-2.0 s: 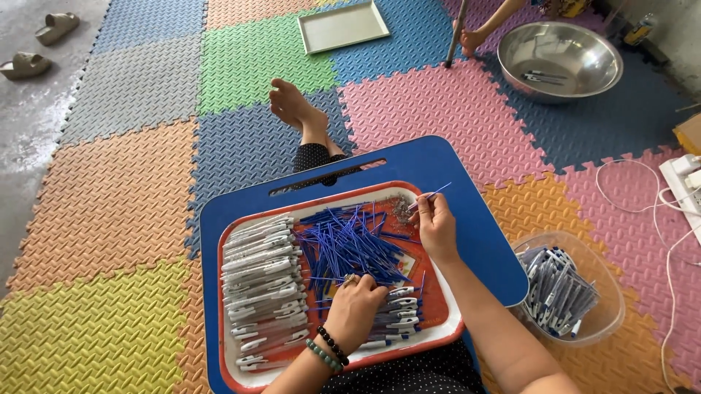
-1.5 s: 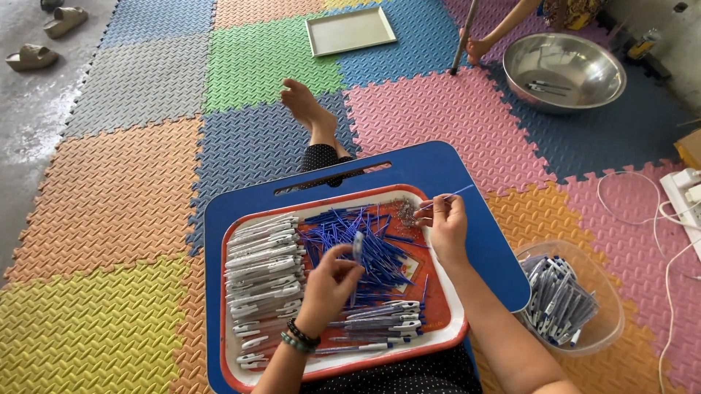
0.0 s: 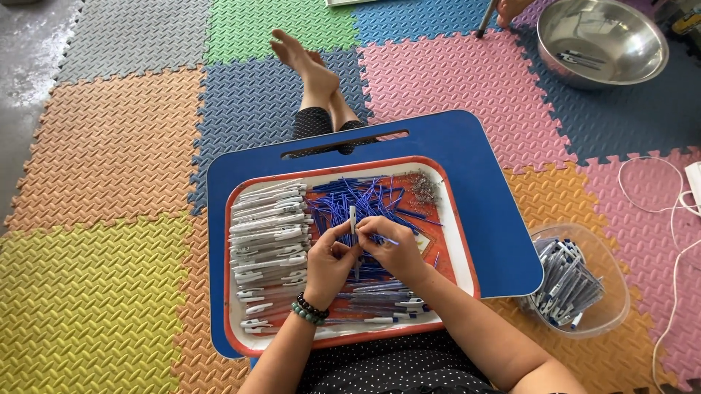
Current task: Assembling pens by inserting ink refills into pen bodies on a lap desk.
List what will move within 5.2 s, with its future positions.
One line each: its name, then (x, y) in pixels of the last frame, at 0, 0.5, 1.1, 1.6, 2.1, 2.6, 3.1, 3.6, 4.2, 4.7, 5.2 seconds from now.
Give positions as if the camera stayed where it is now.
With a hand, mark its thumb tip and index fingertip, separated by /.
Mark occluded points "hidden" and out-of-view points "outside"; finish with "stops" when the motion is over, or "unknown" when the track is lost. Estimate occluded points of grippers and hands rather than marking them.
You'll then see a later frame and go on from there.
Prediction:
blue ink refill: (380, 238) (405, 198) (385, 222) (388, 204) (381, 211) (365, 235) (367, 228) (387, 212) (369, 243) (435, 173) (439, 179)
clear pen body with white clip: (354, 235) (352, 237) (367, 253) (366, 267) (359, 270) (342, 270) (342, 284) (343, 284) (339, 257) (252, 223) (254, 225)
left hand: (360, 247)/(349, 221) (356, 241)/(349, 220) (370, 271)/(369, 243) (369, 278)/(371, 250) (360, 267)/(362, 236) (342, 252)/(353, 245) (343, 260)/(351, 250) (345, 262)/(353, 252) (343, 240)/(352, 241) (266, 224)/(268, 214) (277, 232)/(277, 219)
right hand: (353, 234)/(359, 233) (379, 211)/(394, 184) (371, 219)/(375, 224) (396, 192)/(386, 201) (371, 214)/(368, 209) (362, 233)/(355, 238) (370, 226)/(360, 229) (390, 208)/(382, 208) (376, 224)/(372, 229) (428, 180)/(432, 178) (434, 181)/(433, 180)

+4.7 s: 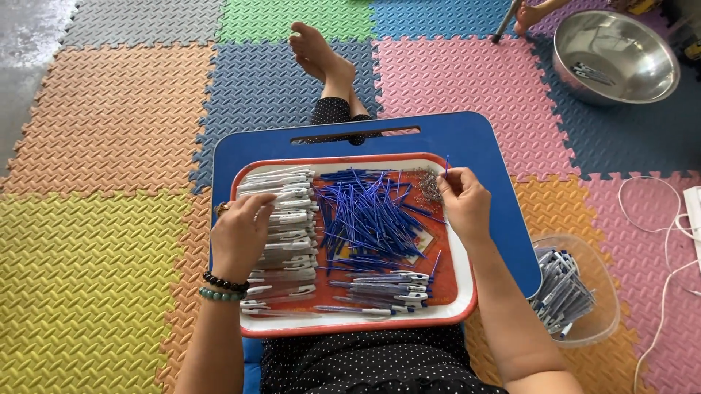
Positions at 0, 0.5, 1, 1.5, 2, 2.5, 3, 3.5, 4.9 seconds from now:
blue ink refill: (446, 172) (450, 178) (457, 181) (454, 181) (454, 182) (452, 180) (428, 188) (410, 198) (415, 200)
clear pen body with white clip: hidden hidden hidden (389, 273) (372, 227) (366, 236) (363, 237) (359, 238) (352, 232)
left hand: (271, 208)/(274, 198) (280, 216)/(281, 203) (384, 278)/(387, 271) (379, 286)/(383, 273) (371, 245)/(370, 207) (368, 249)/(361, 213) (367, 248)/(362, 218) (365, 249)/(358, 220) (358, 244)/(350, 215)
right hand: (438, 178)/(442, 177) (445, 179)/(444, 179) (450, 184)/(445, 186) (447, 186)/(443, 187) (446, 187)/(442, 187) (444, 187)/(441, 187) (427, 190)/(413, 198) (390, 210)/(388, 204) (394, 208)/(394, 201)

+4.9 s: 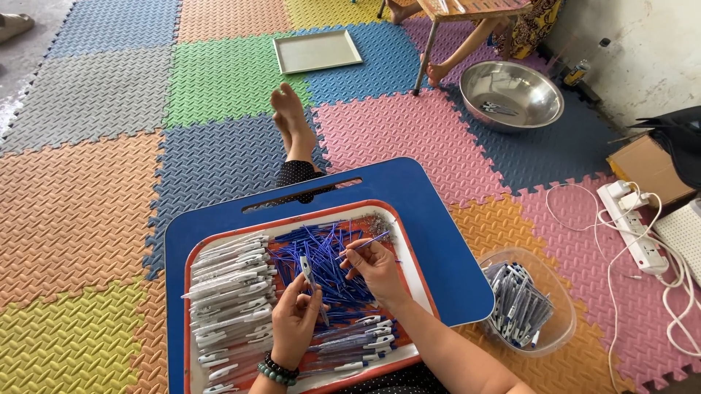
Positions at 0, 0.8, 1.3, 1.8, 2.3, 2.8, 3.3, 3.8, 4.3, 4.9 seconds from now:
blue ink refill: (365, 244) (348, 263) (349, 265) (356, 265) (352, 270) (353, 271) (353, 284) (341, 271) (345, 253) (347, 239)
clear pen body with white clip: (313, 287) (320, 288) (322, 293) (321, 290) (311, 286) (315, 285) (318, 287) (308, 288) (322, 306) (316, 306)
left hand: (321, 297)/(309, 270) (325, 295)/(318, 272) (326, 298)/(316, 270) (323, 295)/(314, 268) (319, 289)/(311, 263) (323, 290)/(317, 264) (327, 293)/(316, 267) (319, 287)/(312, 264) (336, 307)/(335, 278) (331, 307)/(327, 268)
right hand: (347, 256)/(347, 248) (330, 281)/(333, 271) (328, 284)/(330, 275) (332, 281)/(333, 274) (324, 276)/(331, 271) (324, 280)/(332, 276) (323, 284)/(331, 281) (335, 276)/(332, 250) (340, 248)/(341, 253) (345, 242)/(342, 246)

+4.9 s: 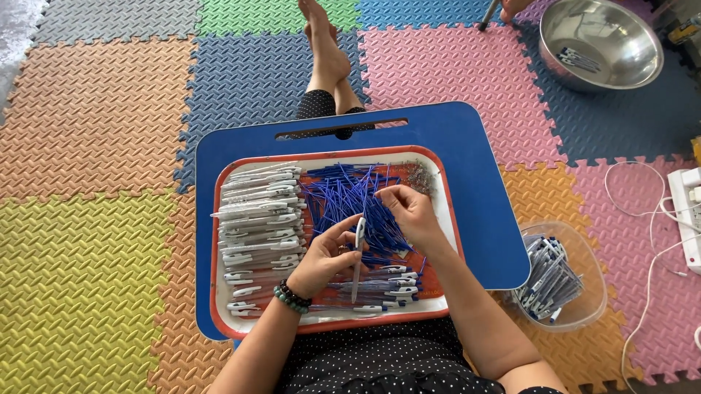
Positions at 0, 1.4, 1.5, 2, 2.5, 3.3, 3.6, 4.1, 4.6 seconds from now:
blue ink refill: (386, 188) (467, 175) (470, 174) (536, 244) (507, 229) (459, 202) (401, 232) (384, 220) (393, 196)
clear pen body with white clip: (357, 257) (252, 221) (245, 223) (246, 231) (247, 238) stops
clear pen body with white clip: hidden hidden hidden hidden hidden (374, 272) (370, 268) (342, 228) (347, 229)
left hand: (357, 255)/(358, 215) (269, 226)/(279, 213) (264, 230)/(269, 215) (262, 229)/(268, 213) (366, 285)/(371, 278) (353, 286)/(369, 276) (353, 281)/(363, 270) (343, 236)/(345, 219) (350, 235)/(342, 203)
right hand: (383, 191)/(378, 195) (461, 175)/(459, 175) (463, 175)/(460, 175) (497, 225)/(479, 220) (372, 242)/(366, 232) (446, 209)/(459, 195) (401, 231)/(406, 220) (371, 222)/(373, 215) (369, 208)/(368, 203)

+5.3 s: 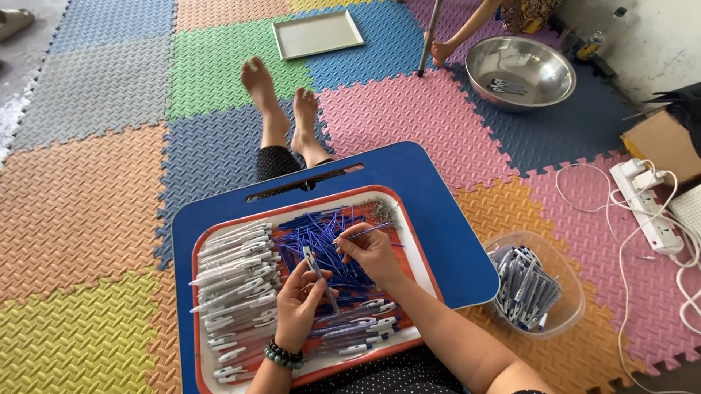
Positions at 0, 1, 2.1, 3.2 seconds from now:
blue ink refill: (363, 233) (367, 229) (358, 242) (350, 253)
right hand: (339, 245)/(341, 239) (343, 241)/(345, 234) (335, 259)/(335, 252) (326, 268)/(332, 260)

